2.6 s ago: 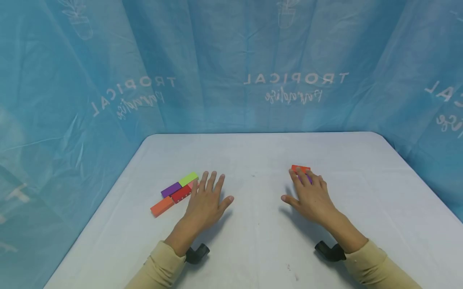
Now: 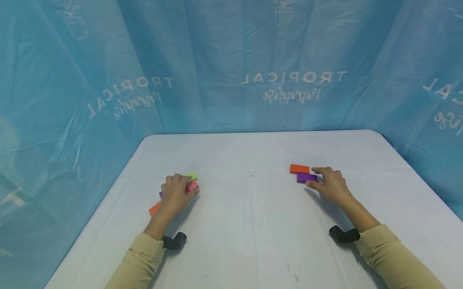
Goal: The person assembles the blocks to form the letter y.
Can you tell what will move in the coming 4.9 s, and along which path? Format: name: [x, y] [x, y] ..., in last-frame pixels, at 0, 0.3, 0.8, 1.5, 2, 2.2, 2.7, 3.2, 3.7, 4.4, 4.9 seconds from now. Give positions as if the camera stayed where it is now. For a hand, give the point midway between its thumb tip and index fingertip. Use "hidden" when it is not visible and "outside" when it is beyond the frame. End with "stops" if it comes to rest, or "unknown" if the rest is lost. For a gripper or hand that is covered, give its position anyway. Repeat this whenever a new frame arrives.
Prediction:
small pink block: [193, 186] [193, 186] [192, 186] [197, 188] [199, 188] [199, 188] [203, 186] [213, 185] [230, 187] [244, 192] [247, 195]
purple block: [307, 178] [307, 178] [307, 178] [307, 179] [307, 179] [307, 179] [306, 179] [298, 179] [288, 181] [275, 184] [270, 187]
left hand: [191, 184] [190, 184] [189, 185] [194, 187] [193, 187] [194, 188] [198, 186] [209, 184] [225, 187] [239, 192] [242, 195]
right hand: [303, 176] [303, 176] [304, 178] [306, 179] [306, 179] [305, 179] [305, 179] [297, 178] [286, 180] [274, 182] [269, 184]

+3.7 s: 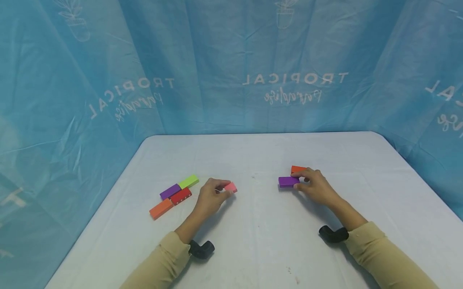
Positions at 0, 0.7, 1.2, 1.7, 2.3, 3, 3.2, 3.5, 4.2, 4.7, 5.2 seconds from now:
small pink block: [231, 188] [245, 193] [248, 196] [251, 198] [253, 197] stops
purple block: [289, 182] [276, 185] [271, 188] [268, 190] stops
left hand: [226, 188] [239, 193] [243, 196] [247, 197] [249, 197] [250, 197] [249, 194] [247, 192] [248, 195] stops
right hand: [287, 181] [275, 184] [270, 185] [266, 186] stops

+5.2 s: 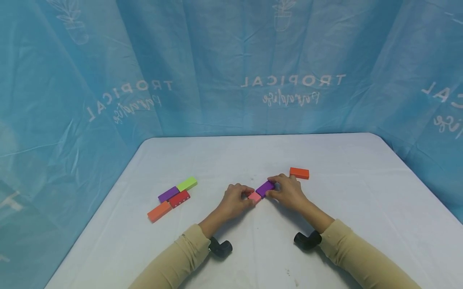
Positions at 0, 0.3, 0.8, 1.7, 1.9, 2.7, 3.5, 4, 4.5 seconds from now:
left hand: [249, 196] [250, 195] [250, 195] [252, 188] [253, 187] [259, 188] stops
right hand: [262, 186] [262, 185] [262, 185] [266, 178] [270, 175] [289, 168] [296, 168] [297, 172] [297, 173]

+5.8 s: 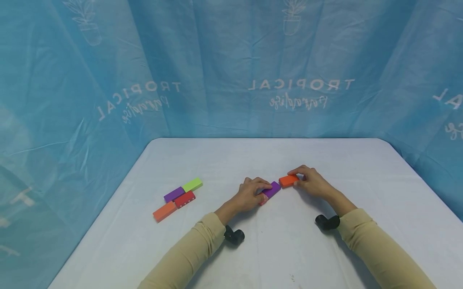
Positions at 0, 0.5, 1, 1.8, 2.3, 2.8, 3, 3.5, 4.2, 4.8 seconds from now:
left hand: [264, 192] [264, 191] [264, 192] [264, 191] [264, 191] [264, 192] [264, 192] [264, 192] [264, 190] [250, 186]
right hand: [287, 179] [285, 180] [286, 178] [287, 178] [286, 178] [283, 177] [282, 177] [281, 176] [280, 175] [274, 179]

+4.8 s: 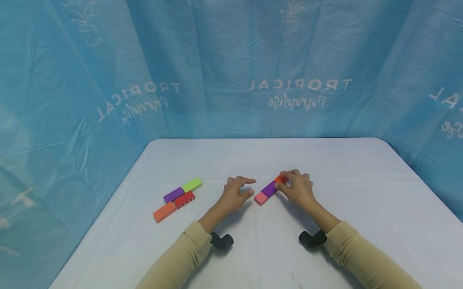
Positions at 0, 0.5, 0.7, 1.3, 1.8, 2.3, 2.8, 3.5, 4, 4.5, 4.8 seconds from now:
orange block: [164, 211] [164, 211] [164, 211] [164, 211] [164, 211] [164, 211] [166, 210] [173, 200] [195, 191] [217, 184] [229, 184]
left hand: [249, 186] [231, 187] [223, 188] [200, 186] [174, 197] [163, 208] [161, 210] [169, 200] [191, 190] [213, 184] [225, 183]

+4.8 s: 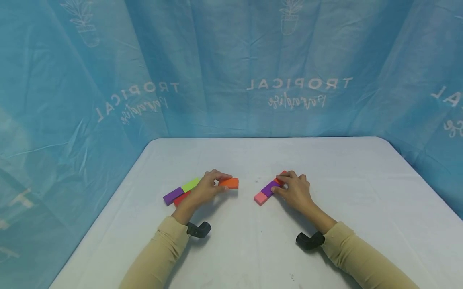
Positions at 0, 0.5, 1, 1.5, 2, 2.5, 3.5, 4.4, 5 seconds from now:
orange block: [229, 184] [242, 187] [245, 191] [245, 191] [245, 190] [244, 190] [245, 187] [251, 188] [252, 187]
left hand: [224, 183] [238, 186] [241, 189] [238, 185] [234, 183] [236, 185] [238, 183] [245, 183] [245, 182]

